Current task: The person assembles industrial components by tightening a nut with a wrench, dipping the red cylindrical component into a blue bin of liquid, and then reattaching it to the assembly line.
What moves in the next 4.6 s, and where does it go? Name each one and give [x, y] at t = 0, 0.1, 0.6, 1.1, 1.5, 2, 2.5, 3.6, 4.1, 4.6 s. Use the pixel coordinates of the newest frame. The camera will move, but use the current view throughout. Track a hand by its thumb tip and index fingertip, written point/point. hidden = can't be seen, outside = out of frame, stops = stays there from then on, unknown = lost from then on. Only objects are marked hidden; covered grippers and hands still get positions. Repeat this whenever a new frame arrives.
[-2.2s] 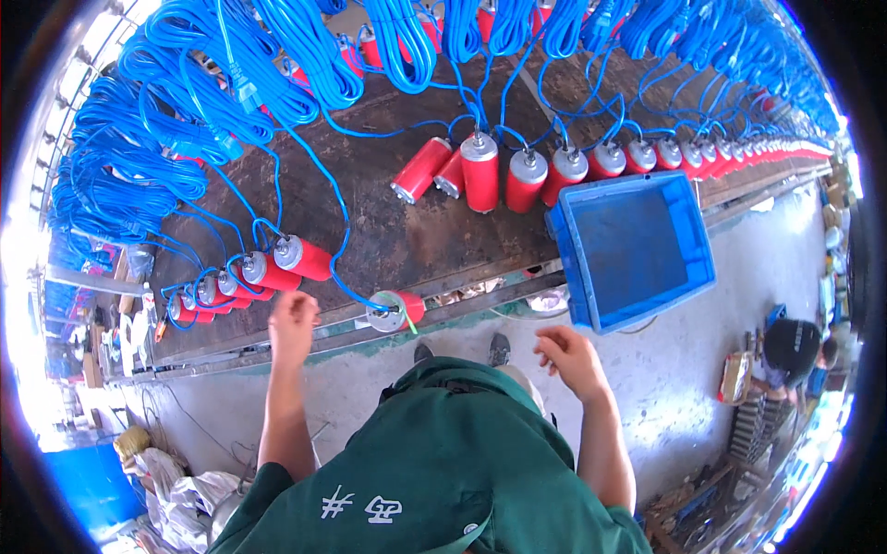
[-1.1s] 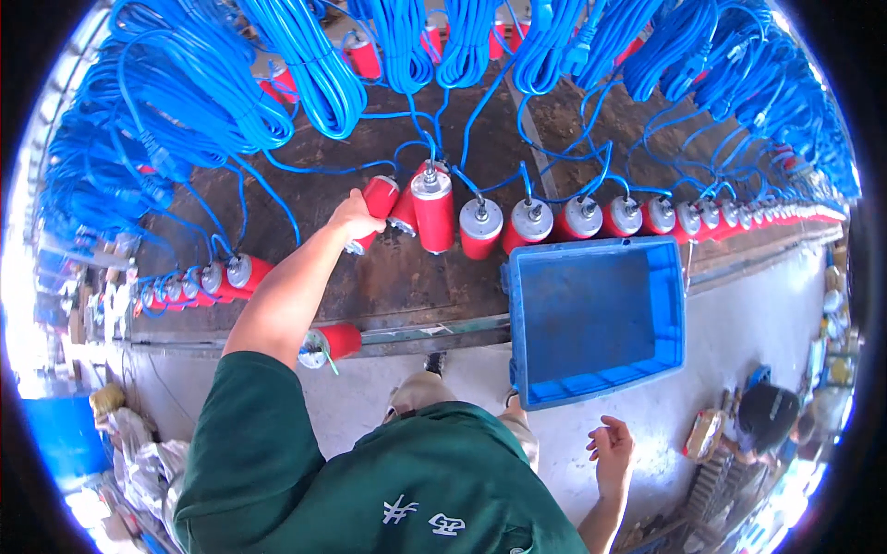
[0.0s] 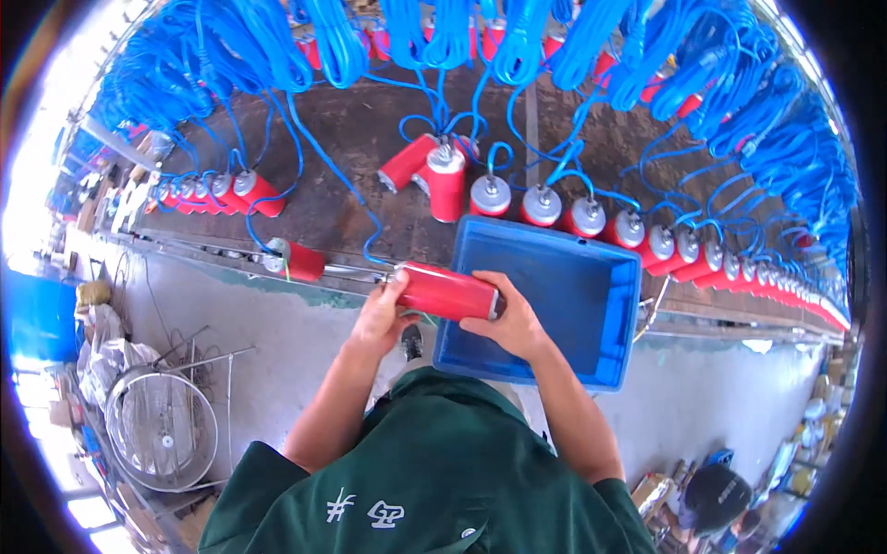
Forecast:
metal tube fitting with T-handle: hidden hidden hidden hidden hidden [592, 311] [534, 305] [541, 300] [530, 298] [529, 302]
left hand: [399, 268]/[415, 274] [406, 266]/[422, 272] [400, 261]/[416, 266] [403, 266]/[418, 270] [412, 266]/[424, 272] [409, 262]/[423, 268] [403, 260]/[423, 265] [419, 265]/[431, 269] stops
right hand: [466, 317]/[482, 271] [471, 324]/[481, 274] [653, 305]/[650, 301] [636, 296]/[641, 302] [640, 300]/[648, 300] [619, 324]/[614, 316] [556, 316]/[554, 307] [577, 296]/[564, 322] [562, 296]/[548, 303] [560, 301]/[551, 292]

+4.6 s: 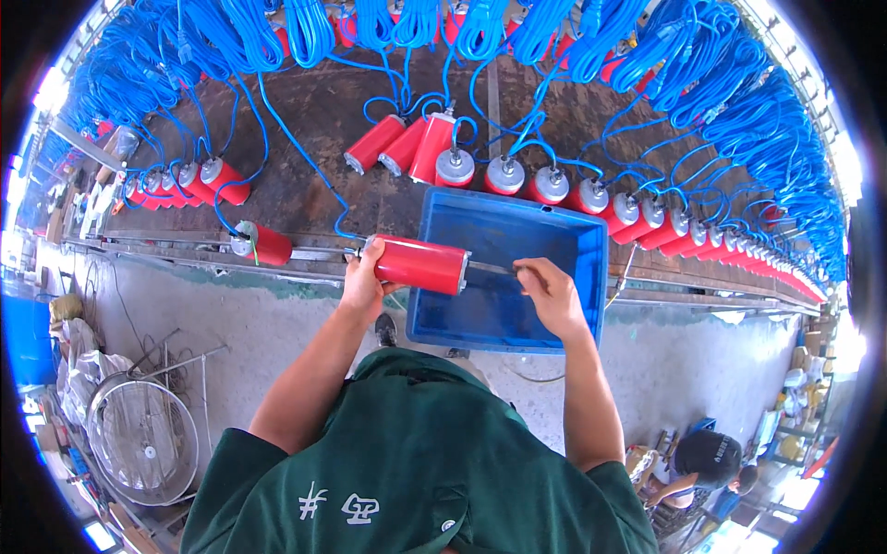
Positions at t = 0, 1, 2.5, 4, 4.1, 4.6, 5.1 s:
red cylindrical motor with blue cable: [419, 265] [418, 264] [420, 264] [447, 268] [445, 268] [447, 268] [425, 268]
red cylindrical motor with green tie: [262, 244] [262, 244] [262, 244] [255, 243] [241, 246] [225, 242] [226, 243]
metal tube fitting with T-handle: [496, 269] [495, 267] [496, 268] [519, 282] [517, 281] [515, 283] [507, 276]
left hand: [378, 239]/[386, 242] [377, 239]/[387, 243] [377, 239]/[388, 244] [288, 237]/[258, 239] [273, 239]/[244, 242] [253, 238]/[225, 243] [393, 273]/[393, 265]
right hand: [528, 266]/[518, 258] [523, 257]/[507, 259] [512, 283]/[512, 262] [471, 274]/[485, 251] [470, 274]/[484, 251] [470, 274]/[483, 253] [446, 274]/[463, 250]

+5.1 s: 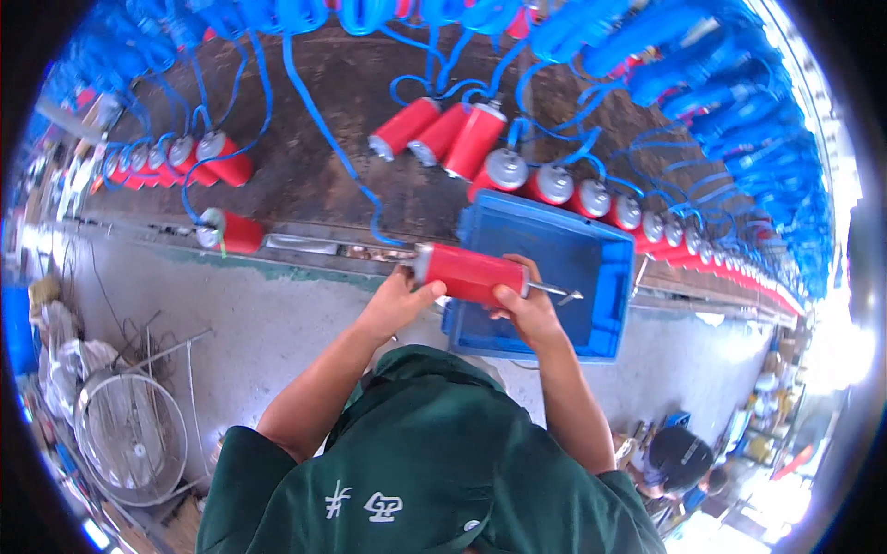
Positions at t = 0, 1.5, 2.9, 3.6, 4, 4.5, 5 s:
red cylindrical motor with blue cable: [471, 274] [449, 266] [454, 267] [461, 270] [532, 269] [503, 256] [516, 261]
metal tube fitting with T-handle: [556, 291] [521, 281] [544, 277] [531, 281] [585, 273] [558, 250] [573, 255]
air hose with metal nozzle: [639, 280] [657, 364] [578, 334] [642, 350] [653, 343] [642, 310] [642, 288]
left hand: [442, 280]/[432, 266] [418, 240]/[425, 241] [420, 243]/[430, 245] [439, 248]/[417, 240] [523, 248]/[503, 250] [488, 256]/[485, 257] [505, 291]/[493, 276]
right hand: [498, 286]/[507, 257] [676, 320]/[682, 304] [591, 274]/[575, 279] [646, 305]/[650, 287] [639, 346]/[636, 356] [637, 317]/[642, 303] [632, 305]/[636, 292]

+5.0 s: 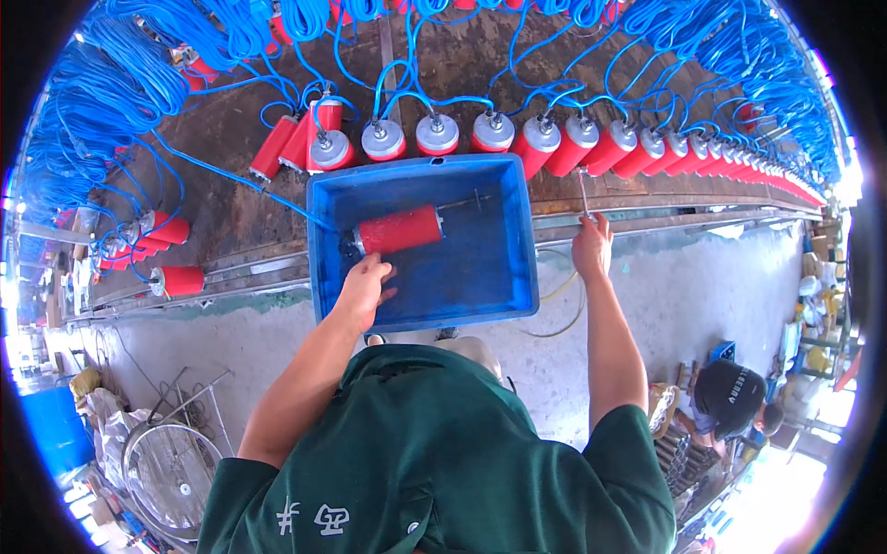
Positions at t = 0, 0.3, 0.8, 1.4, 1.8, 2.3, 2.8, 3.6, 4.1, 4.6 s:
red cylindrical motor with blue cable: [398, 230] [397, 233] [402, 233] [403, 235] [404, 234] [399, 236] [423, 244] [424, 252] [423, 253] [389, 238]
left hand: [388, 264]/[385, 252] [396, 275]/[392, 260] [415, 281]/[410, 258] [424, 286]/[417, 259] [427, 285]/[421, 260] [419, 290]/[412, 265] [404, 285]/[401, 267] [410, 290]/[408, 277] [411, 291]/[409, 277] [388, 272]/[357, 245]
right hand: [583, 234]/[583, 218] [548, 254]/[551, 246] [537, 259]/[545, 245] [539, 259]/[546, 244] [542, 258]/[550, 243] [426, 238]/[410, 212] [439, 266]/[423, 224] [442, 274]/[422, 231] [440, 276]/[422, 231] [398, 270]/[399, 214]

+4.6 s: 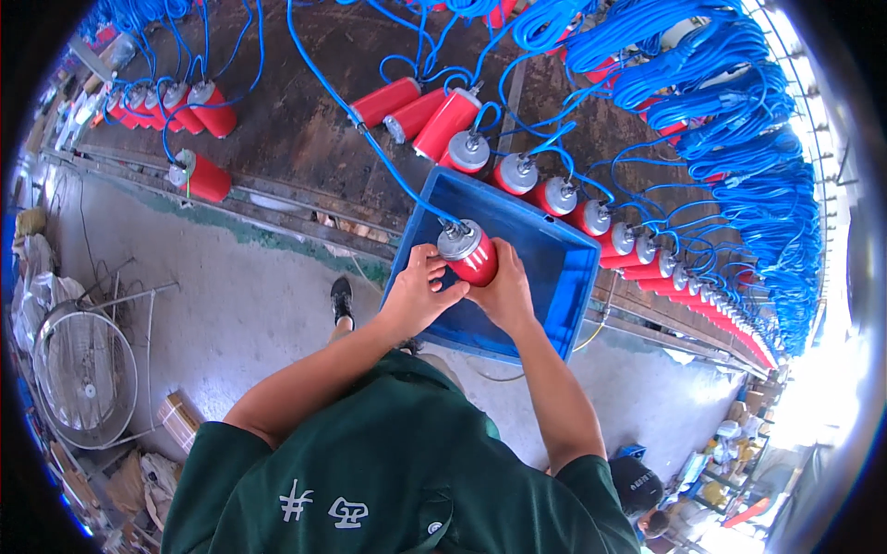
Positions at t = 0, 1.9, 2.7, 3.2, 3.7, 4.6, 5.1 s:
red cylindrical motor with blue cable: [470, 255] [416, 203] [393, 219] stops
left hand: [466, 289]/[439, 247] [407, 233]/[426, 167] [397, 250]/[422, 191] [395, 248]/[425, 196] [408, 240]/[417, 181] [396, 248]/[421, 195] [408, 239]/[416, 183]
right hand: [463, 287]/[491, 239] [746, 68]/[733, 72] [454, 243]/[458, 248] [453, 240]/[449, 241] [449, 236]/[439, 256] [443, 240]/[444, 252] [451, 228]/[446, 274]

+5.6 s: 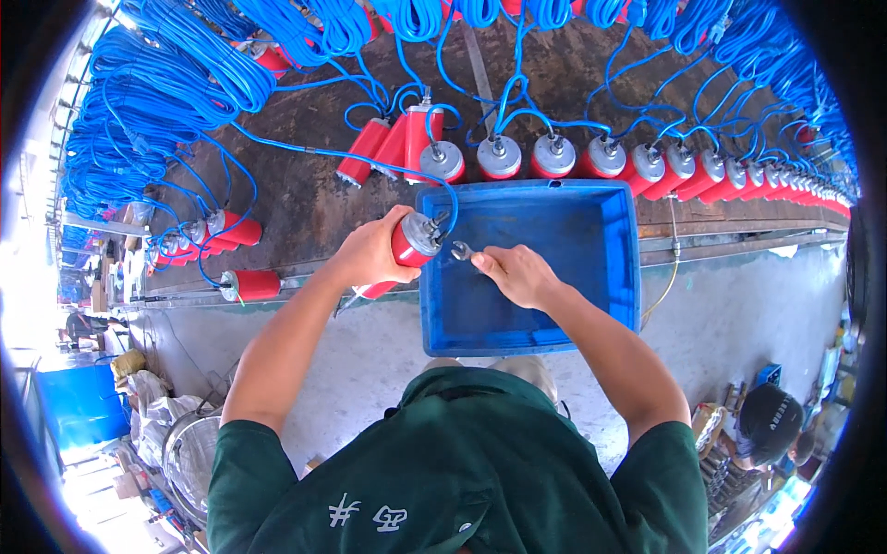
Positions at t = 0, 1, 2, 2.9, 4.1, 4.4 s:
small steel wrench: [470, 255] [450, 239] [447, 251] [464, 259] [463, 246] [515, 206]
left hand: [418, 274]/[414, 214] [429, 266]/[409, 214] [424, 274]/[413, 222] [425, 278]/[418, 219] [435, 272]/[423, 217] [431, 261]/[407, 211]
right hand: [475, 252]/[493, 273] [458, 239]/[482, 290] [448, 249]/[466, 279] [470, 257]/[486, 282] [465, 250]/[483, 291] [531, 216]/[542, 216]

